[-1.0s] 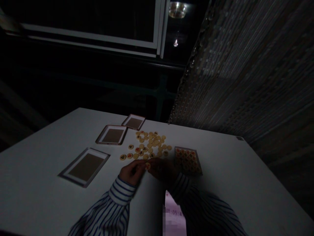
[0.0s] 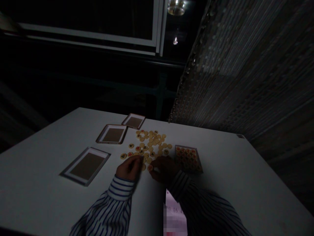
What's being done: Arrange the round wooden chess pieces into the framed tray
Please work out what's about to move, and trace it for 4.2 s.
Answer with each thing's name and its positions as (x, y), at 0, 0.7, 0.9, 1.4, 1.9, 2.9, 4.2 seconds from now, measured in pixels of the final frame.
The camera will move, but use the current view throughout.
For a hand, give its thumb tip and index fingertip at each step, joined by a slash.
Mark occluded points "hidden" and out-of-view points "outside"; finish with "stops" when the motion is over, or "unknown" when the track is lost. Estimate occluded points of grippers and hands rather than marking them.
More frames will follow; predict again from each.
left hand: (140, 160)/(141, 158) (139, 163)/(139, 159) (141, 168)/(140, 162) (142, 170)/(140, 163) (143, 168)/(142, 162) (145, 170)/(147, 161) (142, 164)/(142, 162)

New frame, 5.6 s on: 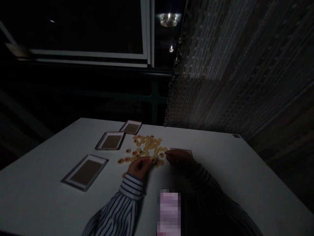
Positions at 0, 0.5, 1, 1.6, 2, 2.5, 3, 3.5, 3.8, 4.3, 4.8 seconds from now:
round wooden chess piece with dark character: (154, 161) (165, 153) (170, 157) (172, 159) (172, 159) (176, 160) (176, 163) hidden hidden hidden hidden
left hand: (152, 161)/(150, 160) (165, 153)/(163, 153) (168, 158)/(167, 158) (172, 159)/(169, 158) (171, 159)/(170, 158) (170, 165)/(171, 160) (168, 168)/(171, 161) stops
right hand: (168, 157)/(165, 154) (175, 153)/(171, 151) (175, 158)/(172, 156) (172, 162)/(171, 158) (173, 163)/(172, 158) (178, 163)/(177, 158) (175, 167)/(177, 164) (176, 167)/(177, 166) stops

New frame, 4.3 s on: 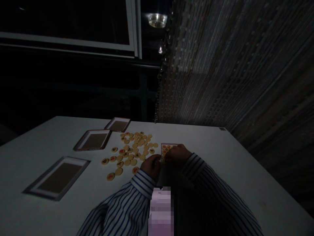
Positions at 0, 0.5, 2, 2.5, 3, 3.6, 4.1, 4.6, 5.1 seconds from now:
round wooden chess piece with red character: hidden hidden (152, 159) (152, 159) (152, 159) (149, 148) (149, 147) (148, 148) (150, 150)
left hand: (158, 162)/(161, 157) (158, 162)/(160, 157) (146, 143)/(146, 141) (149, 161)/(148, 154) (152, 162)/(151, 156) (149, 151)/(148, 144) (148, 146)/(149, 146) (147, 145)/(148, 151) (148, 146)/(149, 152)
right hand: (166, 161)/(167, 161) (166, 161)/(167, 162) (177, 142)/(173, 142) (161, 143)/(158, 142) (159, 148)/(156, 146) (159, 146)/(156, 144) (158, 147)/(155, 145) (149, 151)/(149, 144) (150, 152)/(150, 148)

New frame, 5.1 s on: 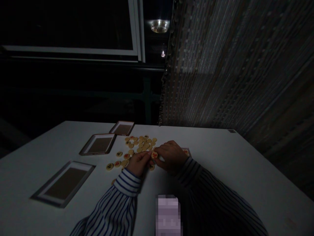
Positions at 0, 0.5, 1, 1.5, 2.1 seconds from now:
round wooden chess piece with red character: (155, 155) (158, 164) hidden hidden hidden
left hand: (153, 151)/(154, 158) (139, 145)/(140, 145) (132, 142)/(134, 142) (121, 164)/(122, 163) (125, 180)/(124, 175)
right hand: (155, 158)/(155, 153) (158, 164)/(161, 161) (157, 162)/(158, 158) (143, 165)/(145, 163) (137, 169)/(138, 169)

